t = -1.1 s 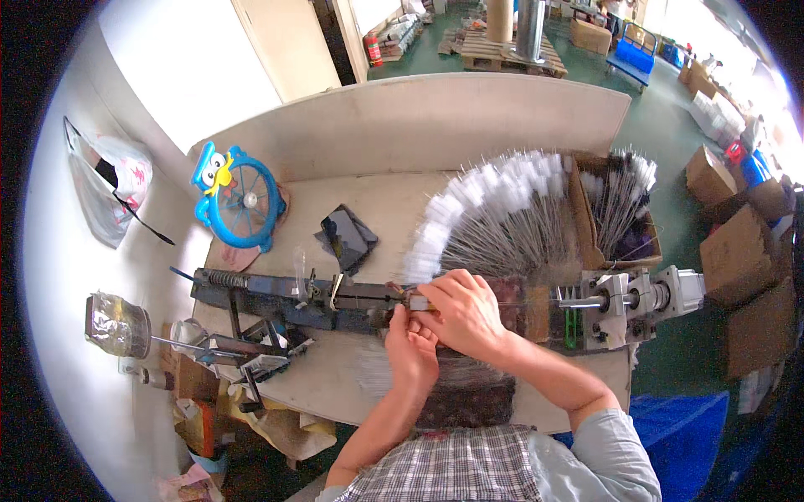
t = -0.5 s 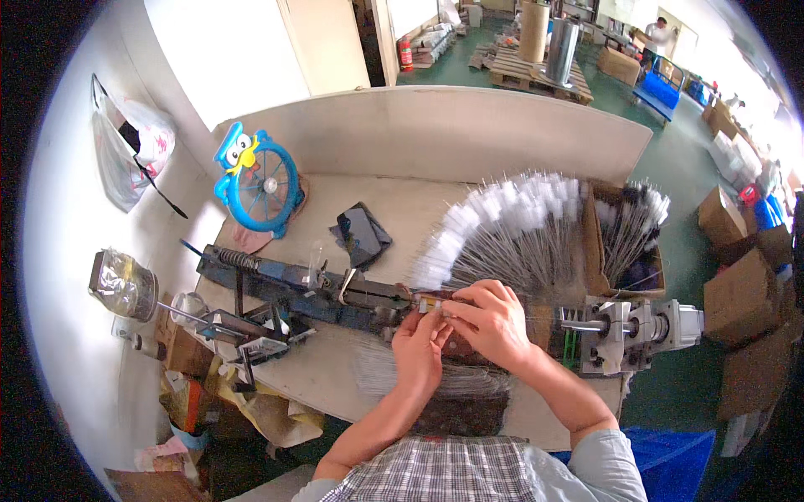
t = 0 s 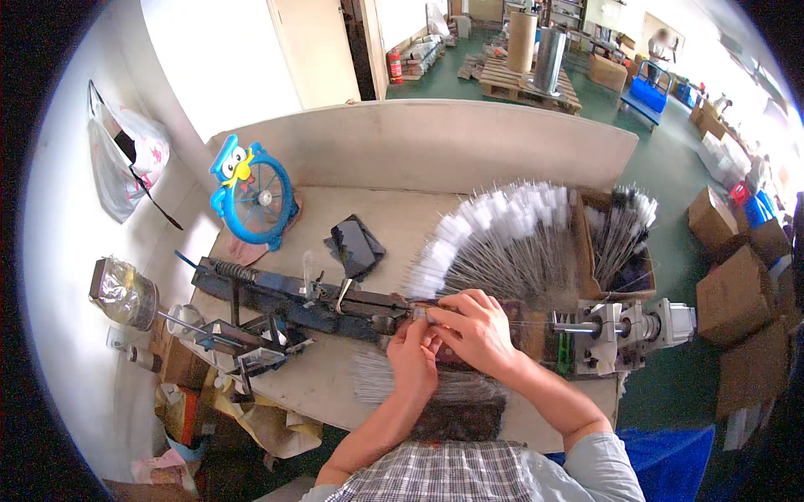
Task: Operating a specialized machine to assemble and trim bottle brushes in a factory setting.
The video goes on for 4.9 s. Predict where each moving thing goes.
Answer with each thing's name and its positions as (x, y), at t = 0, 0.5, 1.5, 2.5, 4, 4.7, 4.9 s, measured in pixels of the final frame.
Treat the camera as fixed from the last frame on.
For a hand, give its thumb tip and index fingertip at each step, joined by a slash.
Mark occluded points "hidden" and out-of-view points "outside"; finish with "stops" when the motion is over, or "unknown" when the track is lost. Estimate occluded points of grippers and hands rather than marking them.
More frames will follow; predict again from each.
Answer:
white-bristled wire bottle brush: (421, 312) (425, 313) (419, 314) (428, 317) (433, 321) (568, 201) (498, 240)
small brass bristle clamp: hidden hidden hidden (426, 310) (431, 330) stops
white machine lever handle: hidden hidden hidden hidden (424, 353) (356, 333) (356, 333)
left hand: (421, 321)/(423, 319) (426, 323)/(427, 322) (417, 323)/(419, 320) (386, 320)/(426, 315) (438, 345)/(439, 348) (532, 340)/(532, 327) (523, 314)/(521, 310)
right hand: (442, 331)/(437, 313) (445, 334)/(444, 315) (437, 330)/(434, 313) (472, 334)/(470, 327) (530, 399)/(528, 391) (601, 328)/(591, 314) (558, 313)/(552, 301)

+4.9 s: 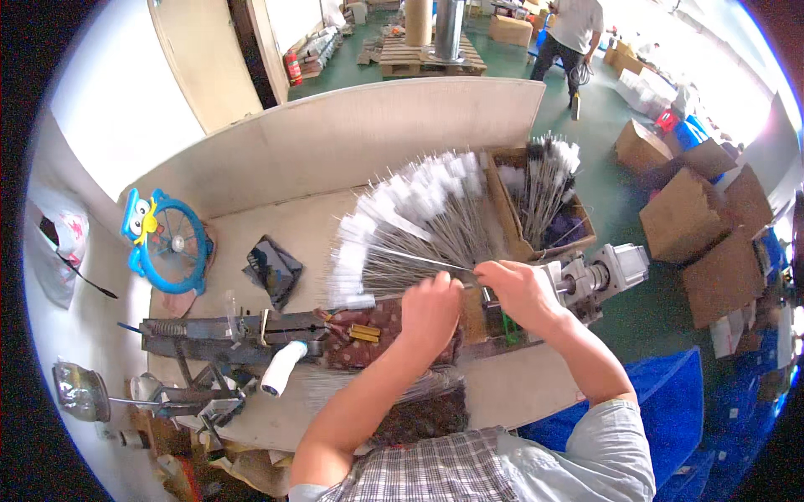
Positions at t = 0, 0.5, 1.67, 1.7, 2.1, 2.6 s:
white machine lever handle: (284, 366) (284, 366) (355, 361) (357, 358) (344, 359) (348, 358)
thin metal wire: hidden hidden (437, 311) (436, 309) (402, 318) (402, 318)
left hand: (456, 294)/(452, 290) (364, 381)/(362, 369) (357, 352)/(356, 361) (359, 353)/(354, 364) (362, 354)/(360, 354) (245, 392)/(259, 390)
right hand: (491, 285)/(480, 275) (448, 285)/(445, 282) (345, 328)/(347, 325) (346, 328)/(348, 326) (389, 359)/(371, 347) (385, 342)/(381, 332)

